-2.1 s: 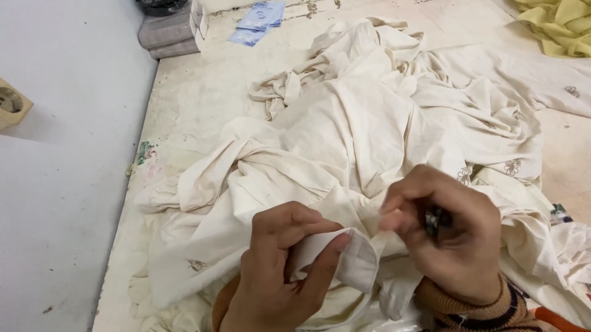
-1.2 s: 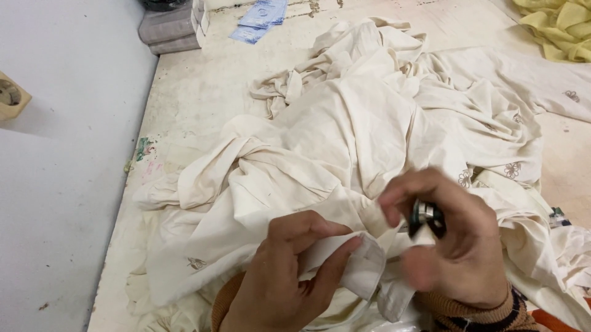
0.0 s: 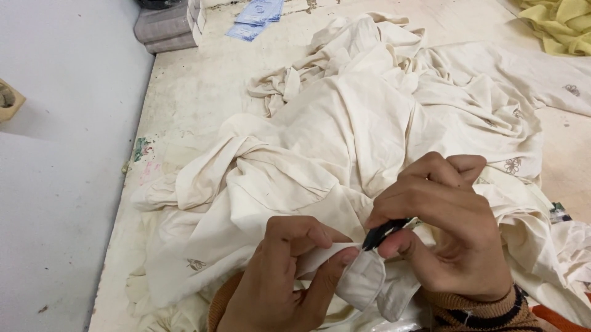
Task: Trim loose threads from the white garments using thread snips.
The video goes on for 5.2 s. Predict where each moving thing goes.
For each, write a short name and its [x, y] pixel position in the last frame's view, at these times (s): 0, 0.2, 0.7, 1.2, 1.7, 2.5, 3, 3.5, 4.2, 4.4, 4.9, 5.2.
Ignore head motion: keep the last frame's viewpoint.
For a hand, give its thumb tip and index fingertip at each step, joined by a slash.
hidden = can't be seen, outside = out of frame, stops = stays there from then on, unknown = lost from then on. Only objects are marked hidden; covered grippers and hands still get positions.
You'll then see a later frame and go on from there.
black and teal thread snips: [390, 229] [391, 226] [393, 300] [432, 306] [422, 295] [426, 272] [472, 169] [461, 211] [434, 313] [404, 315] [386, 259] [369, 262]
white garment with embroidered flowers: [323, 196] [323, 196] [330, 200] [324, 202] [330, 201] [331, 203] [326, 203] [322, 199] [332, 201] stops
left hand: [346, 257]/[317, 237] [345, 257]/[317, 238] [348, 262]/[333, 249] [338, 244]/[338, 244] [353, 245]/[350, 249] [350, 245]/[345, 249] [337, 233]/[332, 233] [329, 238]/[327, 236] [342, 264]/[329, 262] [365, 261]/[346, 263] [316, 248]/[312, 250] [316, 239]/[311, 245]
right hand: [382, 231]/[374, 229] [381, 231]/[372, 224] [368, 263]/[371, 255] [373, 254]/[375, 245] [362, 244]/[370, 235] [386, 226]/[381, 244] [465, 150]/[429, 148] [590, 116]/[570, 87] [353, 279]/[370, 262] [365, 253]/[365, 252] [399, 257]/[383, 230] [385, 256]/[370, 250]

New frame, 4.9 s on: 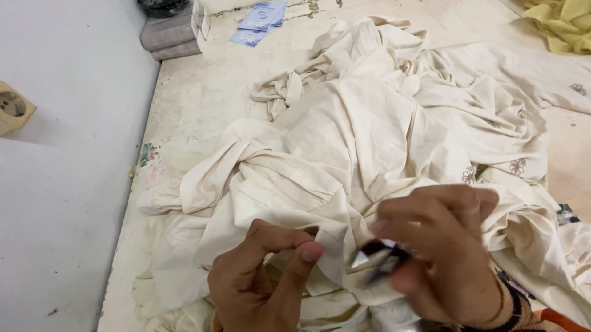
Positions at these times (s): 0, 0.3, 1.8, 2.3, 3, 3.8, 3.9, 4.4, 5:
black and teal thread snips: [382, 258] [366, 261] [451, 216] [447, 264] [391, 239] [410, 194] [415, 198] [456, 194] [417, 202]
white garment with embroidered flowers: [329, 201] [330, 200] [328, 195] [333, 194] [324, 186] [312, 186] [313, 185] [326, 183] [325, 180]
left hand: [313, 247]/[310, 249] [314, 238]/[309, 244] [325, 252]/[320, 275] [318, 248]/[308, 258] [313, 233]/[296, 261] [328, 229]/[323, 223] [327, 219]/[322, 228] [345, 209]/[338, 225] [335, 202]/[335, 212]
right hand: [396, 256]/[379, 230] [382, 255]/[369, 250] [475, 317]/[459, 320] [475, 269]/[414, 237] [395, 257]/[385, 227] [365, 188]/[352, 172] [368, 180]/[355, 189] [388, 162]/[376, 162] [343, 200]/[347, 184]

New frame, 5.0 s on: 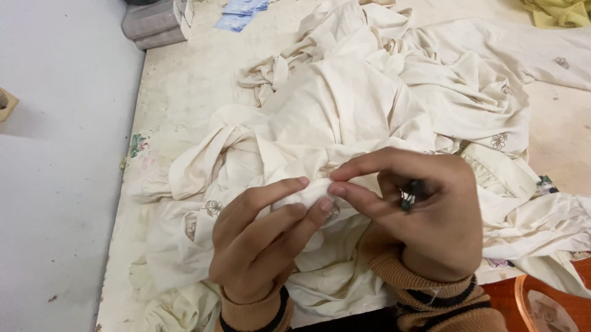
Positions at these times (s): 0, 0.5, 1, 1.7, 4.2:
black and teal thread snips: [410, 194] [416, 195] [373, 165] [362, 168] hidden
left hand: [324, 197]/[323, 208] [328, 203]/[318, 228] [326, 200]/[314, 224] [309, 198]/[313, 206] [186, 135]/[182, 121]
right hand: [332, 194]/[336, 177] [410, 145]/[401, 140] [355, 164]/[356, 150] [356, 166]/[349, 156] [405, 62]/[420, 47]

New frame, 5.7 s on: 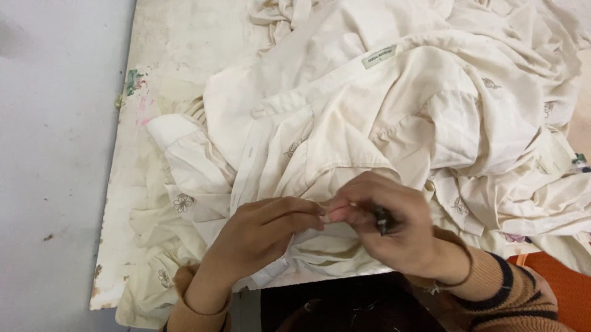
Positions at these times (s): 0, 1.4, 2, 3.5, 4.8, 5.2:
black and teal thread snips: [382, 220] [358, 194] [406, 181] [470, 138] [474, 224] [450, 230]
white garment with embroidered flowers: [346, 138] [339, 142] [340, 145] [338, 166] stops
left hand: [299, 219]/[319, 224] [290, 230]/[311, 226] [285, 244]/[297, 240] [257, 132]/[245, 92] [365, 229]/[336, 223] [378, 247]/[346, 238]
right hand: [338, 214]/[332, 210] [351, 212]/[343, 177] [377, 207]/[385, 169] [432, 145]/[442, 140] [425, 207]/[414, 211] [411, 216]/[401, 229]

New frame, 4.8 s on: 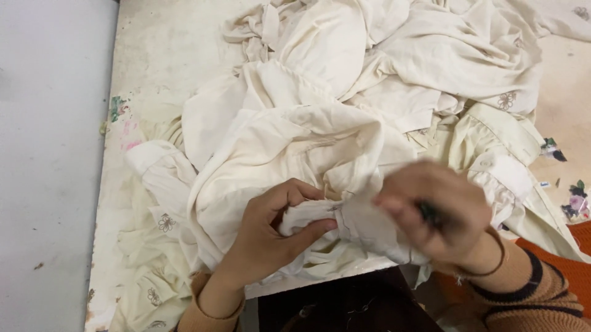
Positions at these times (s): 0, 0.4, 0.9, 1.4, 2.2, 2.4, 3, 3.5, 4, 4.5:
black and teal thread snips: [428, 214] [408, 222] [416, 222] [407, 225] hidden hidden [420, 221] [384, 221] [388, 234] [409, 230]
left hand: [333, 228]/[303, 224] [345, 244]/[314, 238] [324, 242]/[290, 240] [333, 247]/[293, 247] [349, 236]/[319, 246] [334, 228]/[299, 239] [319, 233]/[288, 240] [310, 233]/[296, 248] [321, 244]/[307, 255] [308, 241]/[285, 256]
right hand: [383, 202]/[375, 206] [373, 212]/[364, 225] [416, 247]/[394, 204] [379, 237]/[369, 233] [387, 218]/[387, 239] [370, 297]/[374, 280] [367, 234]/[365, 234] [347, 243]/[344, 218] [336, 246]/[332, 228] [419, 242]/[398, 210]

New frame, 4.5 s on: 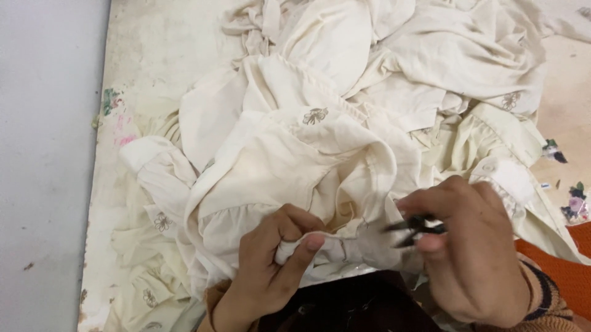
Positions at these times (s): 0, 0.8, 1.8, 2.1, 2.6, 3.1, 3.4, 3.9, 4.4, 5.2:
black and teal thread snips: [417, 228] [453, 242] [432, 243] [438, 234] [435, 272] [409, 253] [414, 254] [407, 250] [414, 221] [441, 229]
white garment with embroidered flowers: [307, 173] [304, 175] [305, 176] [304, 176] [303, 177] [301, 180] [301, 179] [302, 178] [297, 176] [288, 186]
left hand: [315, 237]/[291, 253] [319, 233]/[294, 251] [328, 235]/[293, 253] [328, 236]/[296, 250] [320, 232]/[286, 251] [330, 239]/[293, 256] [323, 239]/[285, 251] [328, 238]/[289, 235] [295, 274]/[298, 298] [264, 331]/[297, 329]
right hand: [430, 240]/[405, 207] [400, 220]/[400, 223] [365, 242]/[368, 239] [377, 240]/[401, 232] [397, 276]/[383, 276] [359, 241]/[353, 242] [378, 238]/[366, 243] [370, 236]/[360, 218] [370, 232]/[365, 210] [406, 223]/[399, 220]

